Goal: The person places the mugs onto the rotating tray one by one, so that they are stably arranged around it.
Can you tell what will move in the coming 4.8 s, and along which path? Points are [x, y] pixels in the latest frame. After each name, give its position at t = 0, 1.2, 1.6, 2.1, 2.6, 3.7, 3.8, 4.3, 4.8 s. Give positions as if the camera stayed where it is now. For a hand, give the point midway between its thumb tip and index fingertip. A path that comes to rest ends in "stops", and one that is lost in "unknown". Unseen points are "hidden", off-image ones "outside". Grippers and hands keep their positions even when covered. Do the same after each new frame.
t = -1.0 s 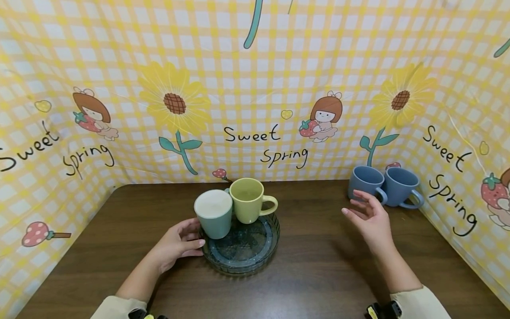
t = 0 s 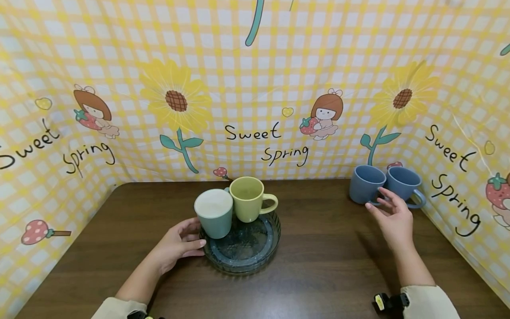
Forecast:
blue mug: [367, 183] [367, 183] [367, 183] [368, 184] [368, 184] [366, 186] [365, 185] [360, 185] [353, 186]
right hand: [363, 195] [376, 194] [375, 195] [370, 197] [368, 197] [368, 197] [368, 197] [364, 198] [359, 199]

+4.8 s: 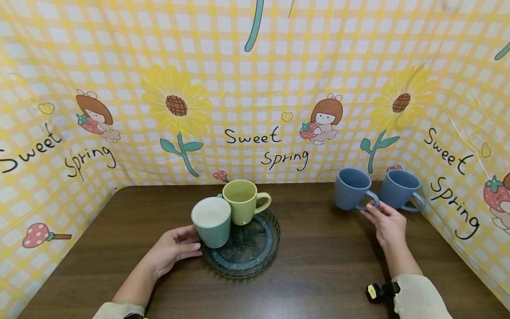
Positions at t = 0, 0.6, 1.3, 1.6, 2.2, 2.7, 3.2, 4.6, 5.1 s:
blue mug: [351, 189] [342, 190] [337, 191] [335, 192] [327, 194] [320, 196] [311, 199] [289, 201] [278, 202]
right hand: [358, 202] [351, 203] [347, 204] [345, 204] [337, 205] [331, 208] [323, 210] [303, 213] [293, 213]

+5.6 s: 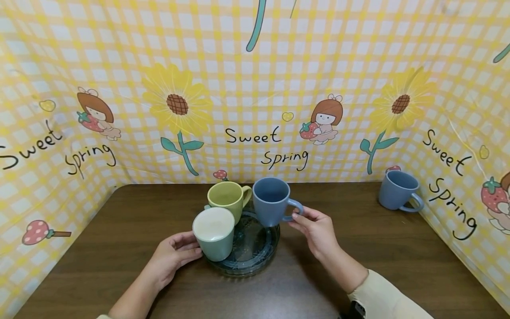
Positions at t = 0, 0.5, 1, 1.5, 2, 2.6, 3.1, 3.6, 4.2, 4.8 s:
blue mug: [271, 202] [266, 201] [261, 204] [259, 208] [257, 207] stops
right hand: [284, 212] [277, 210] [274, 211] [270, 216] [268, 218] [270, 217] [282, 215] [292, 211] [303, 209] [315, 209]

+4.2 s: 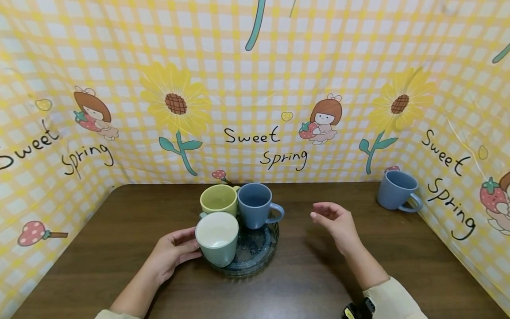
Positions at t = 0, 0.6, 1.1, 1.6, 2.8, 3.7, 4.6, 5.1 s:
right hand: [302, 209] [315, 210] [327, 208] [339, 206] [373, 203] [397, 204] [406, 205] [407, 203]

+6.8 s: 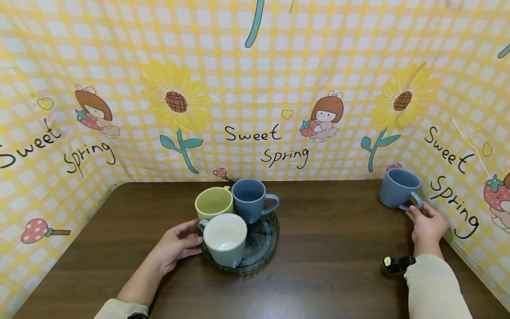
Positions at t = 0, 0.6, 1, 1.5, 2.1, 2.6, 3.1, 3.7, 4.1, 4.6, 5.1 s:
blue mug: [399, 188] [398, 191] [394, 191] [390, 192] [387, 190] [383, 191] [379, 190] [371, 189] [364, 187] [358, 187] [353, 188]
right hand: [402, 202] [403, 204] [401, 203] [396, 205] [394, 203] [391, 204] [387, 203] [381, 203] [374, 202] [369, 202] [364, 202]

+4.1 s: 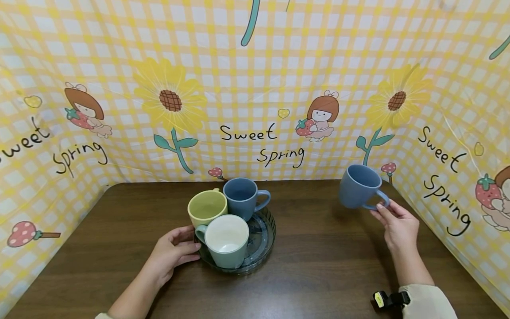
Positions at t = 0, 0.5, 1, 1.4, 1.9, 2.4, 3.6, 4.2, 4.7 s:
blue mug: [359, 186] [354, 186] [349, 187] [345, 188] [338, 190] [332, 191] [318, 197] [311, 200] [303, 202]
right hand: [370, 201] [364, 201] [360, 201] [356, 201] [350, 203] [345, 204] [332, 208] [326, 211] [319, 212]

